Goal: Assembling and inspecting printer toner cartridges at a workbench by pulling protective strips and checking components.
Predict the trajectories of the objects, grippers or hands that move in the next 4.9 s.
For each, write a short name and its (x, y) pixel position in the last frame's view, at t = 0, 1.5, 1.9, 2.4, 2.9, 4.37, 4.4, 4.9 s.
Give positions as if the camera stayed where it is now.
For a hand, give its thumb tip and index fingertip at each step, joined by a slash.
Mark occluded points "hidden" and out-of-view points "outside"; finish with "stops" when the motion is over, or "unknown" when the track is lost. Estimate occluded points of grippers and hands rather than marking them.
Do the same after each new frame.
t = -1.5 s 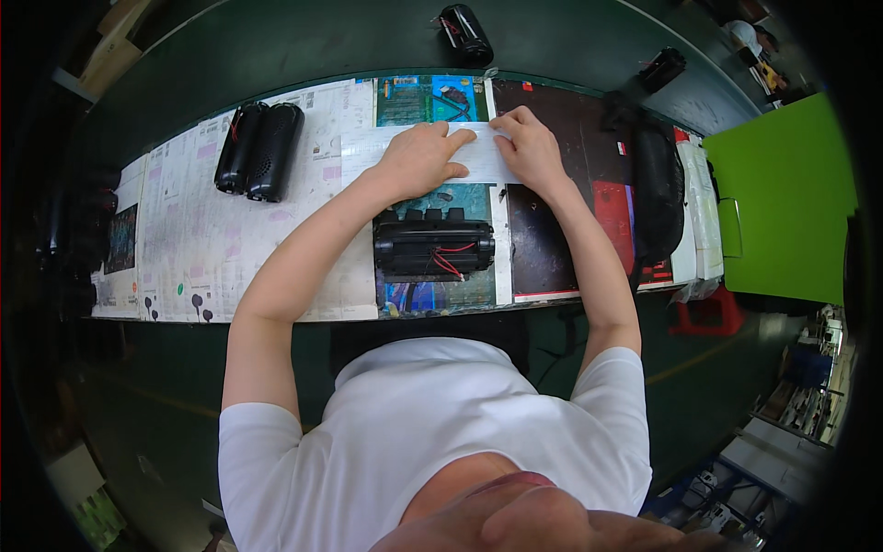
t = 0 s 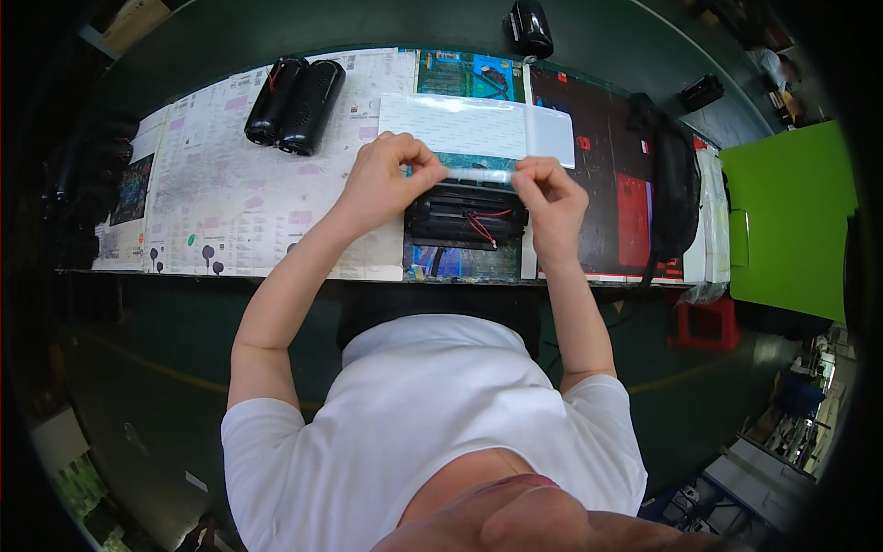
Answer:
black cylindrical cartridge with red wires: (465, 217) (441, 220) (464, 217) (470, 216) (469, 211) (469, 212) (469, 213) (470, 171)
thin translucent adhesive strip: (479, 174) hidden (479, 197) (468, 168) (476, 248) hidden hidden hidden
left hand: (443, 175)/(430, 177) (432, 244)/(430, 187) (436, 198)/(426, 186) (439, 194)/(430, 191) (440, 248)/(432, 246) (458, 236)/(460, 218) (459, 236)/(461, 217) (392, 189)/(366, 172)
right hand: (514, 178)/(518, 178) (441, 201)/(437, 184) (516, 206)/(524, 196) (499, 147)/(501, 140) (511, 253)/(516, 253) (483, 233)/(484, 223) (478, 231)/(479, 223) (516, 205)/(535, 183)

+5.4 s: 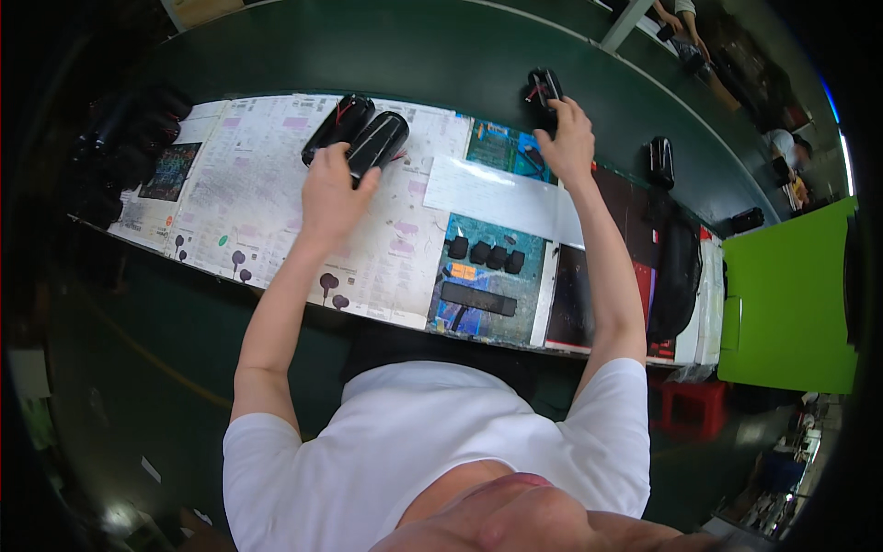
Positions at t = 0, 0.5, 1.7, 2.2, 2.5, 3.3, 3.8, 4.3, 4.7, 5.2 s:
black cylindrical cartridge with red wires: (542, 99) (634, 179) stops
black cylindrical cartridge with red wires: (373, 148) (492, 277) (491, 279) (491, 279) (491, 279) (491, 279) (491, 279) (494, 279) (480, 277) (491, 277)
thin translucent adhesive strip: hidden hidden hidden (558, 190) (544, 191) (507, 255) (502, 265) stops
left hand: (370, 173)/(344, 144) (459, 284)/(458, 239) (518, 223)/(529, 195) (530, 231)/(536, 195) (513, 226)/(503, 200) (471, 247)/(463, 245) (467, 258)/(462, 258) (469, 267)/(462, 242) (460, 295)/(469, 243) (466, 255)/(461, 250)
right hand: (539, 129)/(553, 101) (520, 308)/(538, 262) (552, 199)/(550, 183) (575, 186)/(579, 186) (576, 184)/(576, 182) (536, 263)/(539, 260) (533, 275)/(536, 275) (536, 275)/(550, 271) (471, 257)/(470, 236) (532, 271)/(541, 260)

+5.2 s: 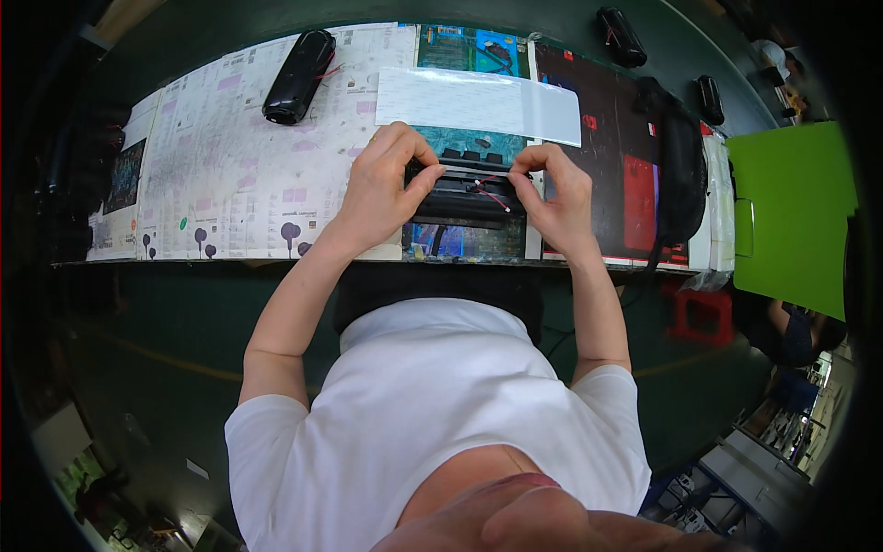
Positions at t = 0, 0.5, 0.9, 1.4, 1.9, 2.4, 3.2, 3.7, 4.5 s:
black cylindrical cartridge with red wires: (466, 190) (471, 193) (471, 193) (473, 194) (474, 192) (477, 184) outside stops
black cylindrical cartridge with red wires: (299, 77) (299, 77) (299, 77) (299, 77) (299, 77) (299, 77) (367, 102) (466, 190) (468, 192)
thin translucent adhesive strip: (476, 170) (459, 140) (478, 201) (476, 199) hidden hidden hidden hidden hidden
left hand: (434, 171)/(426, 165) (413, 164)/(401, 162) (438, 200)/(425, 197) (438, 196)/(425, 193) (467, 217)/(471, 198) (440, 208)/(430, 189) (352, 136)/(339, 99) (449, 203)/(443, 155) (489, 128)/(496, 95)
right hand: (515, 177)/(523, 163) (502, 125)/(512, 118) (515, 204)/(524, 202) (514, 210)/(517, 203) (484, 211)/(488, 199) (507, 219)/(527, 204) (482, 101)/(483, 39) (492, 222)/(498, 160) (522, 100)/(516, 87)

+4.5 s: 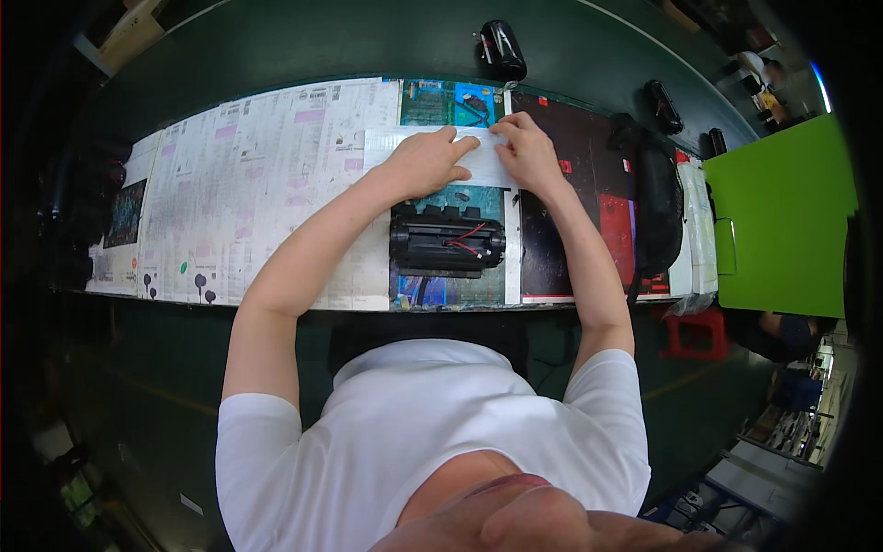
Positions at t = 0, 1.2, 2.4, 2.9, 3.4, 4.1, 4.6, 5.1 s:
thin translucent adhesive strip: hidden (466, 153) (453, 220) (438, 215) (453, 219) (429, 176) (457, 244) (456, 243)
left hand: (468, 176)/(474, 142) (443, 179)/(429, 176) (415, 223)/(409, 221) (420, 258)/(409, 208) (414, 229)/(403, 211) (394, 208)/(384, 206) (419, 247)/(406, 243) (418, 246)/(402, 236)
right hand: (500, 146)/(493, 133) (501, 145)/(497, 146) (490, 224)/(495, 227) (478, 215)/(483, 196) (490, 223)/(495, 204) (461, 156)/(471, 149) (492, 243)/(497, 242) (493, 250)/(496, 251)

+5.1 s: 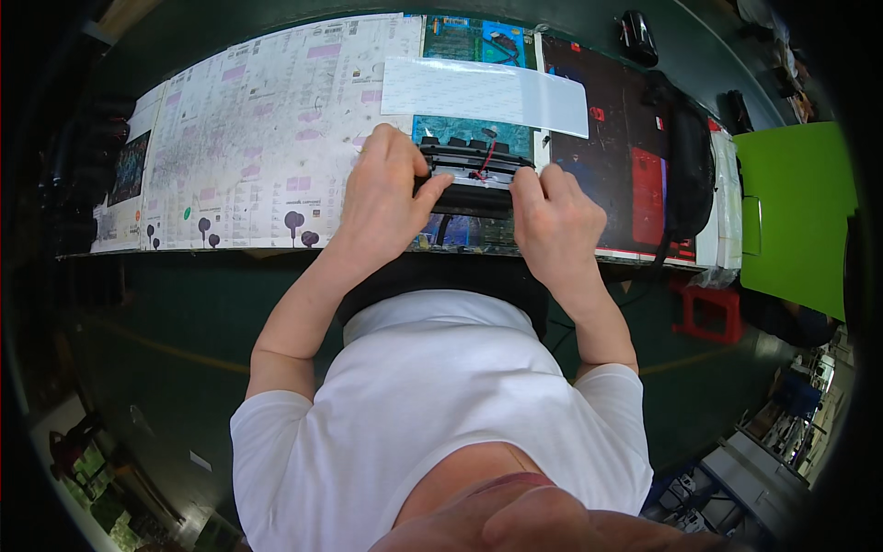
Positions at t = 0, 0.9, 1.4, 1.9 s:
black cylindrical cartridge with red wires: (476, 179) (459, 168) outside outside
left hand: (440, 184)/(423, 172) (433, 193)/(406, 163) (260, 147)/(245, 142) (71, 147)/(60, 154)
right hand: (521, 194)/(525, 193) (522, 195)/(534, 173) (498, 7)/outside (345, 130)/(320, 103)

